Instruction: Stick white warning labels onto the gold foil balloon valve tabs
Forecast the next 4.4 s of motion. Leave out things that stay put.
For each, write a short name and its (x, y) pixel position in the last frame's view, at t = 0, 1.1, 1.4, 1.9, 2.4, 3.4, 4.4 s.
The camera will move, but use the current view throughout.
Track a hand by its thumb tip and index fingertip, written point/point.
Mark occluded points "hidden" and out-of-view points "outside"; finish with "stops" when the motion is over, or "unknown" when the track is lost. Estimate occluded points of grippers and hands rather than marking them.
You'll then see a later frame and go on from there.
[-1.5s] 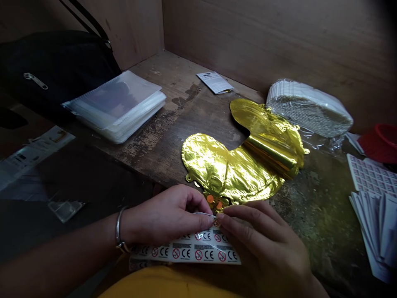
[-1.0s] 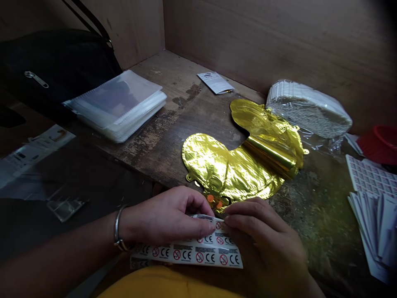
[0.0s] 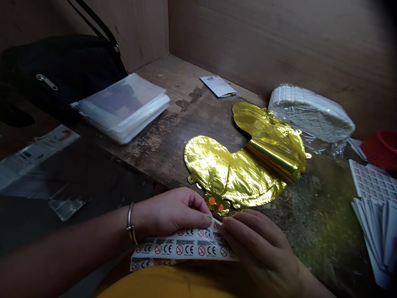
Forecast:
sheet of CE warning labels: (187, 246) (188, 243) (189, 241) (158, 190) (155, 196) stops
small warning label: (219, 226) (222, 224) (232, 197) (229, 180) (217, 185) (214, 186) (213, 188)
left hand: (216, 227)/(212, 228) (208, 224)/(209, 225) (210, 214)/(208, 219) (201, 209)/(201, 214) (199, 213)/(197, 218) stops
right hand: (239, 237)/(222, 226) (229, 222)/(230, 227) (235, 193)/(237, 198) (230, 177)/(231, 182) (220, 183)/(218, 190) (216, 185)/(216, 191) (217, 186)/(222, 187)

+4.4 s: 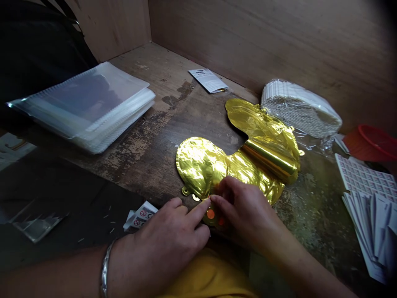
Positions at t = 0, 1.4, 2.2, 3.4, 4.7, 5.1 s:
sheet of CE warning labels: (142, 217) (202, 244) (212, 241) hidden (177, 295) (173, 294)
gold foil balloon: (223, 167) (229, 175) (228, 171) (272, 139) (266, 142) (266, 142)
left hand: (196, 230)/(194, 235) (191, 239)/(193, 242) (195, 235)/(197, 239) unknown
right hand: (215, 196)/(222, 197) (221, 208)/(216, 212) (222, 196)/(227, 204) (301, 132)/(301, 136) (217, 251)/(209, 247) (223, 260)/(209, 256)

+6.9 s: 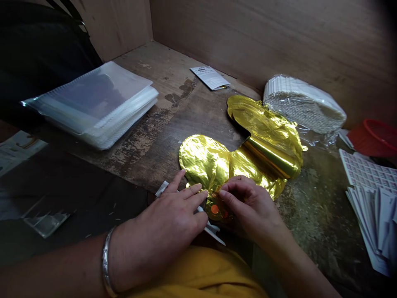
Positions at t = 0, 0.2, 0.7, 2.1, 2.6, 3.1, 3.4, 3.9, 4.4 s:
sheet of CE warning labels: (211, 232) (211, 232) (211, 230) (164, 192) (196, 236) (199, 232) (206, 231) (213, 233) (214, 237)
gold foil balloon: (227, 166) (227, 166) (227, 166) (227, 166) (227, 166) (237, 173) (237, 169) stops
left hand: (202, 219)/(198, 221) (202, 218)/(197, 221) (201, 218)/(198, 220) (206, 221)/(200, 221) (181, 231)/(184, 240) (184, 232)/(186, 240) (191, 229)/(194, 235) (197, 233)/(197, 238) (204, 237)/(203, 235)
right hand: (221, 190)/(220, 196) (221, 190)/(221, 196) (221, 190)/(221, 197) (225, 184)/(231, 180) (219, 219)/(208, 207) (222, 212)/(212, 208) (223, 197)/(230, 209) (229, 187)/(227, 196) (227, 189)/(233, 200)

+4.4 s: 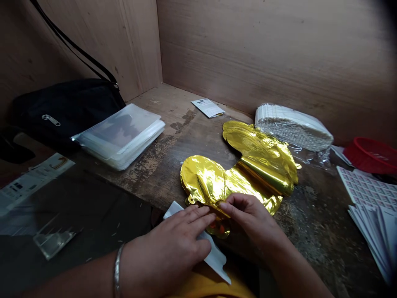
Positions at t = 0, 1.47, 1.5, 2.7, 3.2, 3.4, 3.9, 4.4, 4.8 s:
sheet of CE warning labels: (210, 250) (216, 236) (214, 236) (193, 260) (191, 261) (191, 259) (197, 253) (212, 254) (212, 251)
gold foil balloon: (226, 185) (261, 154) stops
small warning label: hidden hidden hidden (209, 240) (210, 239) (209, 238) (221, 240) (217, 207) (213, 209)
left hand: (201, 249)/(201, 248) (207, 231)/(206, 236) (208, 232)/(205, 237) (205, 243)/(202, 248) (208, 240)/(201, 246) (208, 240)/(202, 246) (197, 232)/(196, 237) (198, 240)/(192, 244) (198, 240)/(193, 245)
right hand: (219, 204)/(226, 215) (244, 210)/(239, 187) (238, 221)/(233, 195) (219, 240)/(213, 232) (222, 243)/(215, 233) (221, 241)/(214, 232) (232, 240)/(228, 242) (220, 205)/(222, 212) (217, 206)/(218, 212)

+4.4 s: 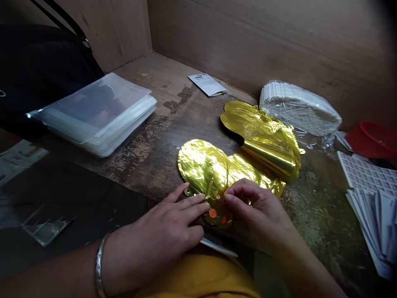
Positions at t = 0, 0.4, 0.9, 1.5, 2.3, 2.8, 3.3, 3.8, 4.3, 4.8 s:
sheet of CE warning labels: (214, 246) (214, 242) (214, 242) (213, 241) (213, 239) (210, 235) (199, 238) (210, 243) (222, 239) (221, 237)
small warning label: (220, 197) (215, 198) (215, 196) (213, 198) (212, 198) (212, 197) hidden hidden hidden hidden
left hand: (198, 232)/(192, 236) (198, 231)/(192, 237) (198, 230)/(192, 236) (197, 230)/(191, 236) (198, 229)/(193, 235) (198, 227)/(193, 231) (184, 230)/(186, 235) (189, 236)/(188, 240) (212, 231)/(206, 230) (209, 229)/(208, 227)
right hand: (224, 195)/(225, 202) (220, 196)/(221, 202) (220, 195)/(221, 202) (219, 196)/(220, 202) (217, 195)/(218, 201) (215, 194)/(224, 192) (212, 226)/(208, 208) (222, 205)/(218, 207) (224, 193)/(225, 204) (220, 215)/(218, 195)

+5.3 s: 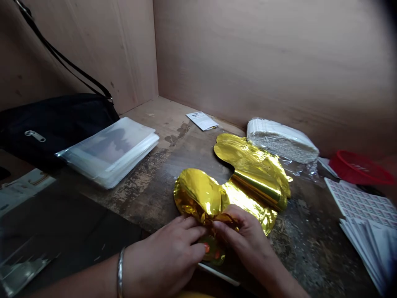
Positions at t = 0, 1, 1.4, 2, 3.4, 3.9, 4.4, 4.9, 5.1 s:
sheet of CE warning labels: (216, 273) (205, 274) (204, 286) (195, 288) (195, 281) (194, 282) (195, 281) outside outside
gold foil balloon: (217, 199) (250, 171) stops
small warning label: hidden hidden hidden (202, 258) (203, 255) (203, 255) (208, 253) (238, 237) (211, 231)
left hand: (198, 262)/(201, 261) (201, 265)/(200, 258) (205, 261)/(200, 265) (199, 245)/(195, 272) (196, 246)/(199, 273) (197, 247)/(201, 278) (197, 243)/(196, 272) (196, 275)/(205, 280) (193, 270)/(201, 273)
right hand: (218, 216)/(227, 228) (223, 254)/(222, 260) (226, 258)/(223, 242) (217, 268)/(207, 263) (215, 258)/(210, 248) (216, 266)/(206, 262) (218, 261)/(210, 256) (234, 240)/(233, 244) (219, 228)/(219, 232)

